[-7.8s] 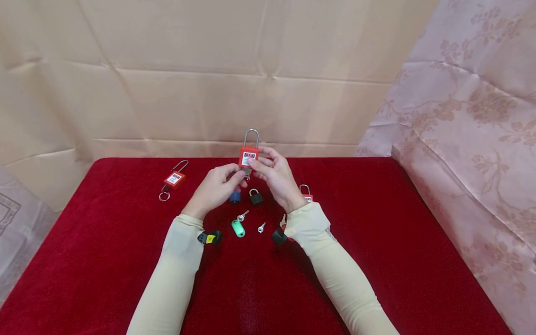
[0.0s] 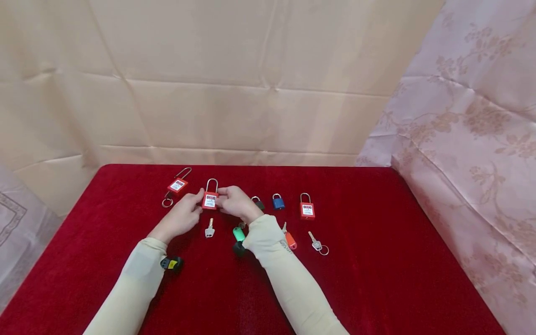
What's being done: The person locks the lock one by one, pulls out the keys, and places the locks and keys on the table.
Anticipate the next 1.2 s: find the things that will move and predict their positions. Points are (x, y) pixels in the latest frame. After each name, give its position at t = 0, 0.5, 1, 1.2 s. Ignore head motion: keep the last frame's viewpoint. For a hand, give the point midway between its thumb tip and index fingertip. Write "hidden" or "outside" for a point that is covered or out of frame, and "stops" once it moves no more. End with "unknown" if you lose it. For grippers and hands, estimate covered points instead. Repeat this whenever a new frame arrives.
left hand: (204, 198) (204, 199) (200, 196) (189, 186)

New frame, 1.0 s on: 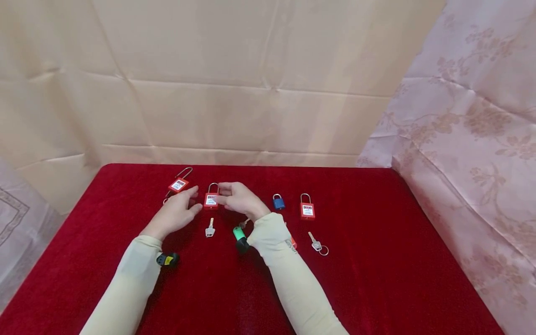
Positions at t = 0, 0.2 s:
left hand: (201, 195) (190, 186)

